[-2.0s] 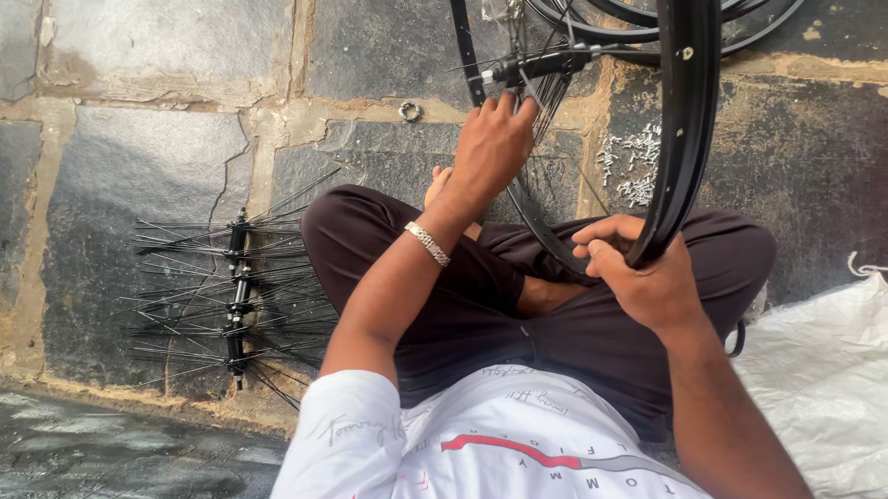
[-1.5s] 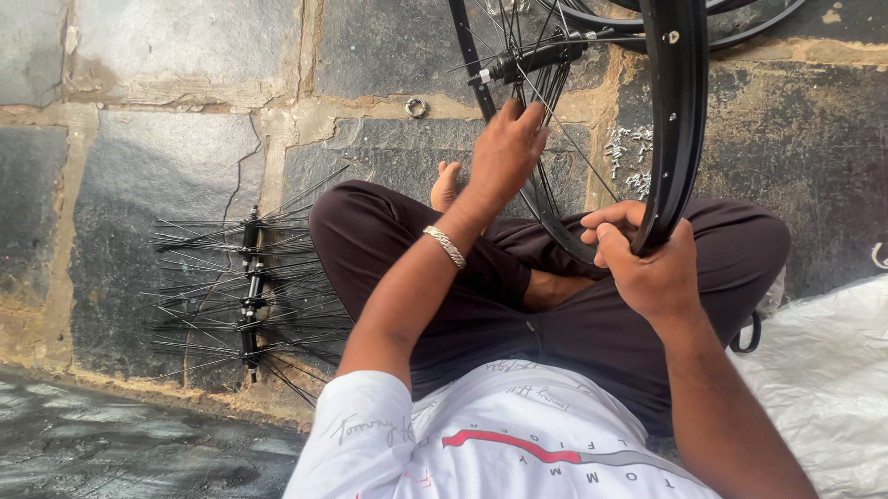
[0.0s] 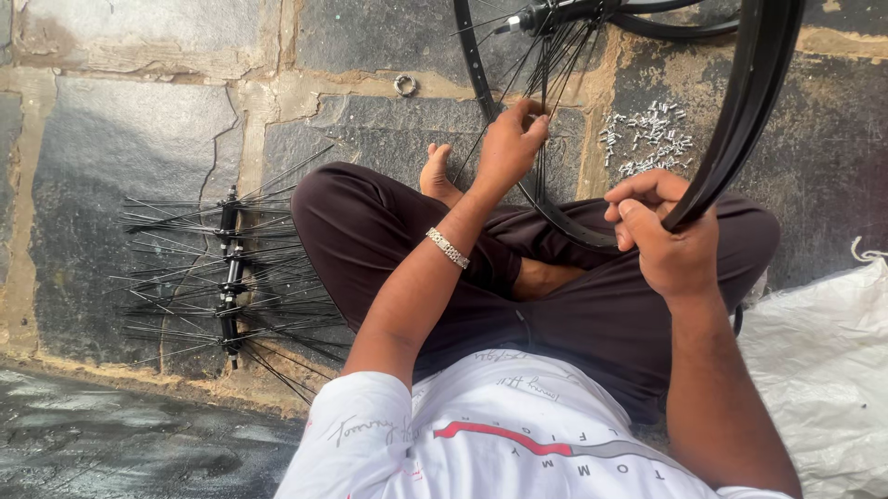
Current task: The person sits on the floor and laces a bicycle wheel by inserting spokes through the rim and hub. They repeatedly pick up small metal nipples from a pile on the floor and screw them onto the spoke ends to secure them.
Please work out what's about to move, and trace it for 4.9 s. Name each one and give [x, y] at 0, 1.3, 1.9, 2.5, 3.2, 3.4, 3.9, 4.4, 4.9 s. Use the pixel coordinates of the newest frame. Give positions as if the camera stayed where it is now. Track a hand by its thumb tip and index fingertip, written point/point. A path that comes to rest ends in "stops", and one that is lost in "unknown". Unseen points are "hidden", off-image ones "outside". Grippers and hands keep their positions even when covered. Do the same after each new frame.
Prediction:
black bicycle wheel with hub and spokes: [597, 35] [588, 34] [582, 33] [583, 36] [589, 34] [592, 37] [582, 26] [567, 21] [546, 15]
left hand: [543, 115]/[542, 108] [527, 49]/[523, 51] [520, 59]/[515, 61] [521, 89]/[500, 58] [523, 74]/[510, 79] [538, 73]/[517, 82] [526, 71]/[517, 35] [523, 58]/[519, 49] [546, 35]/[540, 45]
right hand: [627, 205]/[615, 196] [604, 222]/[591, 217] [601, 225]/[589, 220] [611, 220]/[599, 214] [615, 222]/[602, 215] [615, 220]/[602, 213] [615, 213]/[602, 207] [625, 199]/[611, 196] [647, 166]/[634, 166]

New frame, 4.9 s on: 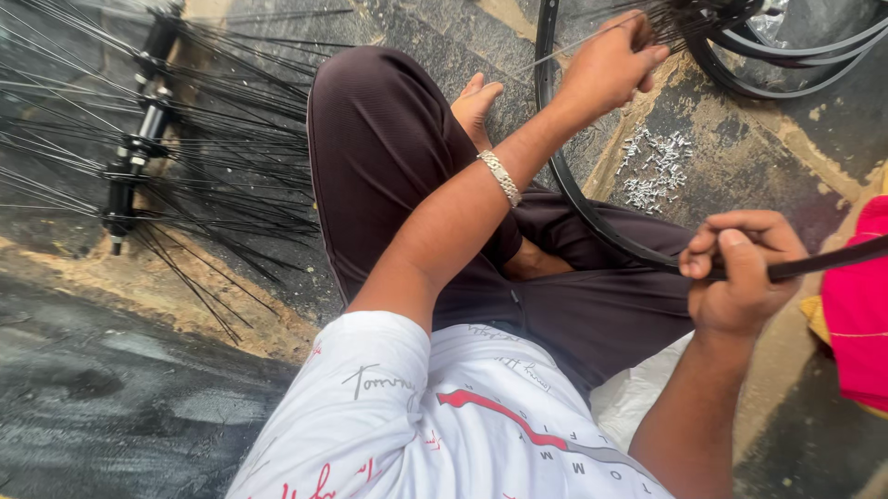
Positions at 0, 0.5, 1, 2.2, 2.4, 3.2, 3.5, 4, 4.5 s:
black bicycle wheel with hub and spokes: [708, 35] [695, 30] [705, 25] [655, 39] [627, 21] outside outside outside [681, 7]
left hand: [668, 47]/[650, 51] [681, 41]/[672, 24] [681, 28]/[668, 31] [602, 66]/[604, 43] [593, 67]/[606, 59] [566, 51]/[569, 42] [568, 54]/[565, 43] [574, 49]/[561, 28] [582, 32]/[538, 42]
right hand: [730, 240]/[720, 235] [786, 224]/[765, 224] [800, 221]/[777, 222] [567, 230]/[567, 220] [543, 241]/[538, 225] [558, 264]/[548, 233] [565, 266]/[552, 240] [608, 249]/[586, 219] [616, 258]/[593, 227]

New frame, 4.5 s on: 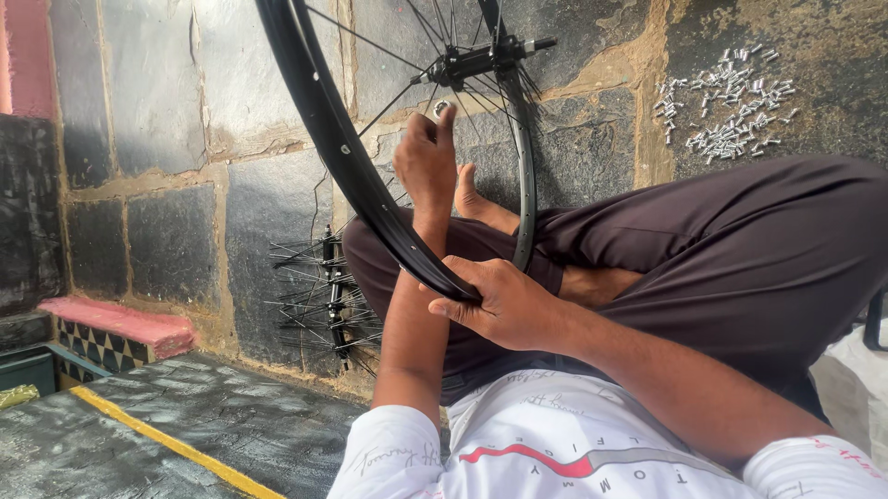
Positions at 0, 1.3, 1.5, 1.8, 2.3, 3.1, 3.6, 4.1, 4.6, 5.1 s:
left hand: [453, 110]/[436, 141] [485, 83]/[476, 101] [480, 84]/[477, 103] [477, 89]/[476, 109] [476, 96]/[470, 105] [458, 102]/[459, 97] [456, 105]/[464, 99] [466, 106]/[468, 103] [472, 97]/[471, 109] [472, 115]/[435, 90]
right hand: [429, 310]/[428, 287] [426, 316]/[443, 301] [425, 315]/[438, 302] [425, 321]/[438, 309] [425, 323]/[437, 308] [429, 320]/[428, 298] [433, 323]/[429, 296] [438, 323]/[427, 293] [439, 323]/[441, 304] [443, 314]/[433, 276]

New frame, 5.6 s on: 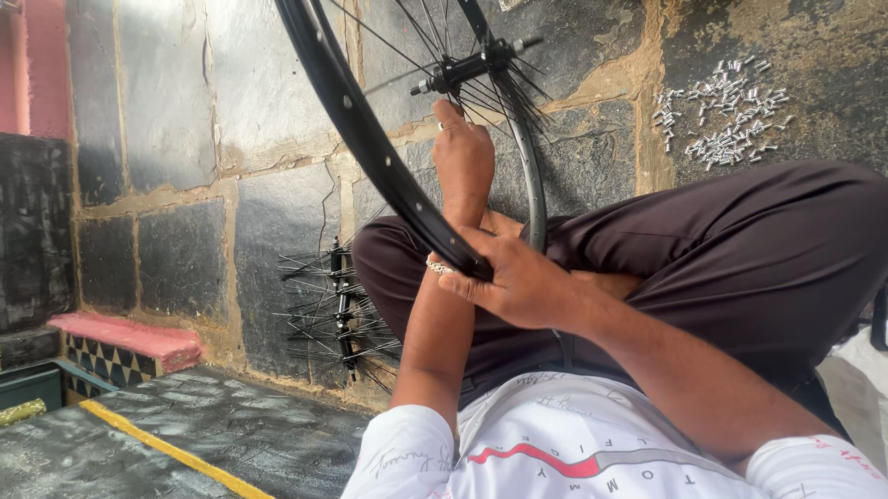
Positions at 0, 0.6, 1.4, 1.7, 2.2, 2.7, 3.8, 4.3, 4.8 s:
black bicycle wheel with hub and spokes: [447, 73] [425, 89] [437, 77] [429, 53] [408, 58] [380, 74] [357, 143] [353, 150] [341, 154]
small silver spoke nipple: hidden hidden hidden hidden hidden hidden [712, 193] [687, 222] [661, 253]
left hand: [472, 122]/[454, 110] [468, 175]/[443, 197] [452, 211]/[453, 187] [417, 209]/[433, 201] [422, 222]/[438, 221] [420, 223]/[428, 213] [414, 231]/[408, 209] [414, 229]/[409, 206] [408, 239]/[397, 215]
right hand: [440, 281]/[437, 257] [465, 284]/[459, 242] [480, 277]/[478, 226] [642, 185]/[655, 179] [738, 94]/[764, 61] [748, 83]/[758, 77] [720, 188]/[710, 186] [646, 264]/[631, 260] [664, 223]/[656, 218]

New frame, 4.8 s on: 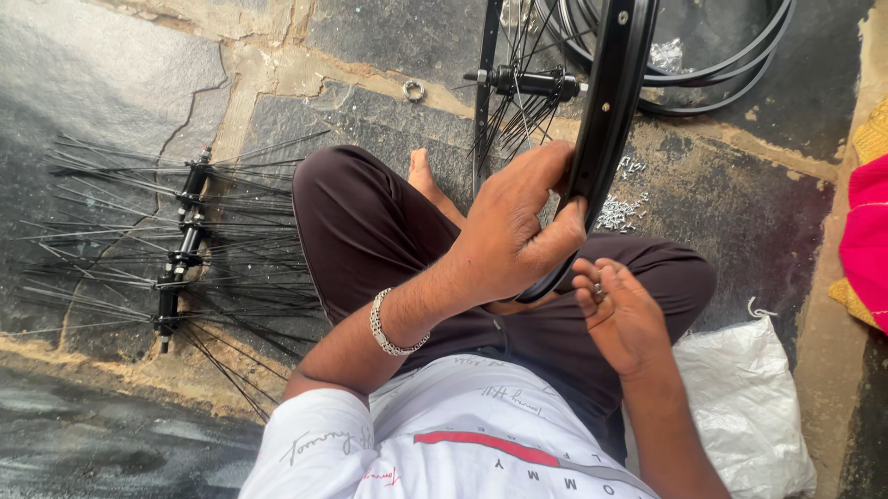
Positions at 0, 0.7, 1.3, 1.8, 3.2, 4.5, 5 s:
black bicycle wheel with hub and spokes: [544, 86] [543, 88] [541, 91] [536, 92] [564, 75] [556, 64] [544, 59]
small silver spoke nipple: [598, 290] [653, 223] [603, 200] [600, 198] hidden [709, 210] [709, 198]
left hand: [579, 209]/[580, 181] [593, 224]/[601, 176] [602, 228]/[611, 174] [602, 239]/[605, 173] [649, 200]/[640, 185] [656, 198]/[671, 183] [665, 186]/[687, 166]
right hand: [610, 268]/[599, 264] [672, 224]/[663, 217] [615, 207]/[624, 189] [613, 230]/[608, 203] [674, 215]/[684, 193] [712, 233]/[752, 213] [719, 219]/[773, 205]

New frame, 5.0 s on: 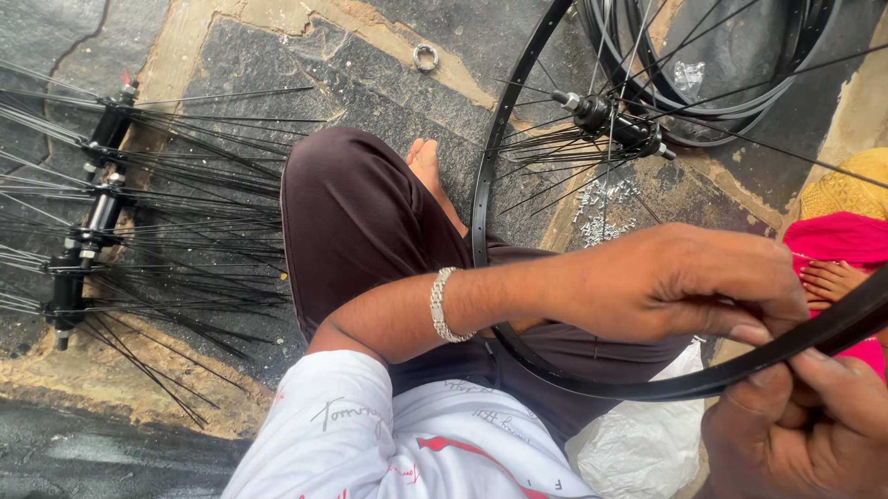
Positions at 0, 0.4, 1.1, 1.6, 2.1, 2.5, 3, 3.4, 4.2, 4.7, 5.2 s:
black bicycle wheel with hub and spokes: [638, 128] [635, 127] [635, 142] [631, 134] [630, 132] [652, 133] [693, 151] [671, 135] [642, 156] [651, 163] [651, 161]
small silver spoke nipple: [760, 338] [774, 337] hidden hidden hidden hidden hidden hidden [804, 408] [815, 419] [816, 419]
left hand: [763, 352]/[783, 331] [746, 346]/[773, 330] [806, 367]/[833, 346] [790, 331]/[807, 311] [793, 330]/[820, 300] [788, 328]/[796, 317] [768, 319]/[767, 313] [814, 340]/[817, 328] [530, 45]/[536, 67] [545, 45]/[533, 70] [567, 20]/[576, 1]
right hand: [764, 361]/[808, 357] [777, 361]/[811, 347] [781, 367]/[808, 340] [780, 365]/[804, 330] [780, 359]/[800, 315] [792, 354]/[817, 304] [766, 356]/[824, 321] [800, 365]/[828, 338] [730, 401]/[742, 436] [841, 415]/[803, 438] [780, 404]/[805, 428]

